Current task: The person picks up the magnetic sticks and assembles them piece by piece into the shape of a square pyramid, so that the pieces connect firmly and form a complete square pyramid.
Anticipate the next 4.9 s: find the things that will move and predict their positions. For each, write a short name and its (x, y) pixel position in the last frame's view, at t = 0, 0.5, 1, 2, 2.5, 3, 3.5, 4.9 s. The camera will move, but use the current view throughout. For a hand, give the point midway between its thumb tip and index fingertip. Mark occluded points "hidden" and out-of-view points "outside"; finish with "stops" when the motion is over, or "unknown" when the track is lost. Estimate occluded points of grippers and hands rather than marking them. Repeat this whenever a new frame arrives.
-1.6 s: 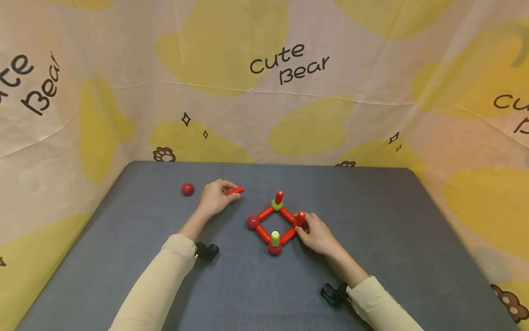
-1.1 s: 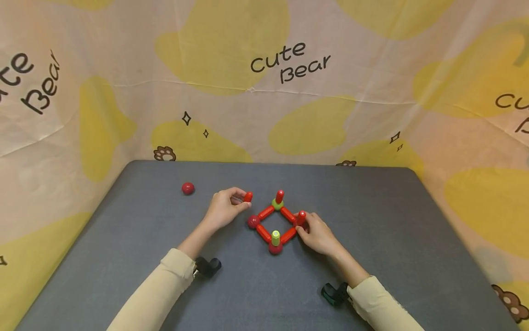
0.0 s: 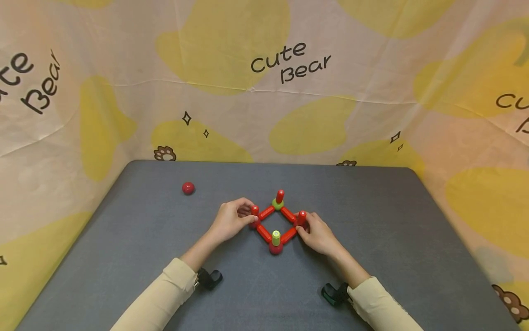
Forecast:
red magnetic stick: (255, 212) (256, 213) (254, 215) (260, 227) (260, 227) (263, 226) (267, 222) (267, 223)
left hand: (253, 215) (250, 216) (251, 221) (258, 235) (257, 231) (264, 227) (267, 224) (261, 215)
right hand: (294, 224) (303, 232) (296, 232) (290, 229) (291, 230) (288, 228) (284, 226) (289, 217)

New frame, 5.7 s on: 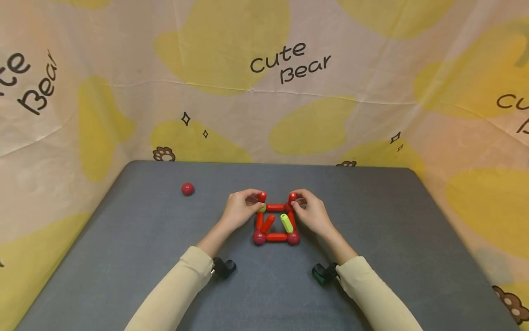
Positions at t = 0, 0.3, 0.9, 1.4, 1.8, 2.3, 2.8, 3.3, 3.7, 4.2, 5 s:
left hand: (260, 199) (262, 201) (265, 207) (266, 209) (265, 209) (265, 210) (266, 209) (265, 210) (247, 200) (202, 179) (185, 187)
right hand: (289, 200) (289, 201) (282, 208) (281, 210) (281, 211) (282, 210) (292, 207) (289, 212) stops

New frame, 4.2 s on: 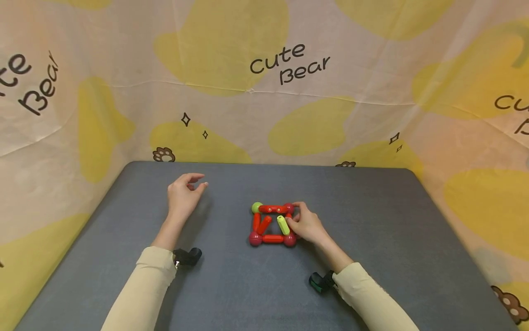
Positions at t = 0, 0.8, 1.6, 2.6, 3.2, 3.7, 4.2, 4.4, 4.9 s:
red magnetic ball: (187, 189) (188, 189) (204, 190) (265, 204) (271, 210) stops
left hand: (201, 180) (185, 187) (202, 188) (263, 205) (270, 211) stops
right hand: (286, 213) (286, 213) (285, 213) (285, 213) (286, 213) (286, 213) (287, 211) (280, 217) (276, 223)

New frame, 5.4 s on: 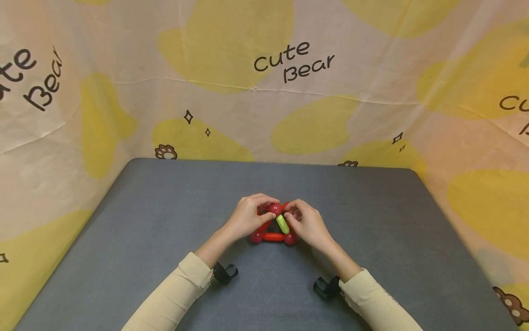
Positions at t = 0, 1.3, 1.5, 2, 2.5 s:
left hand: (274, 209) (268, 209) (259, 212) (253, 226) (255, 223)
right hand: (283, 214) (283, 208) (289, 211) (290, 225) (287, 224)

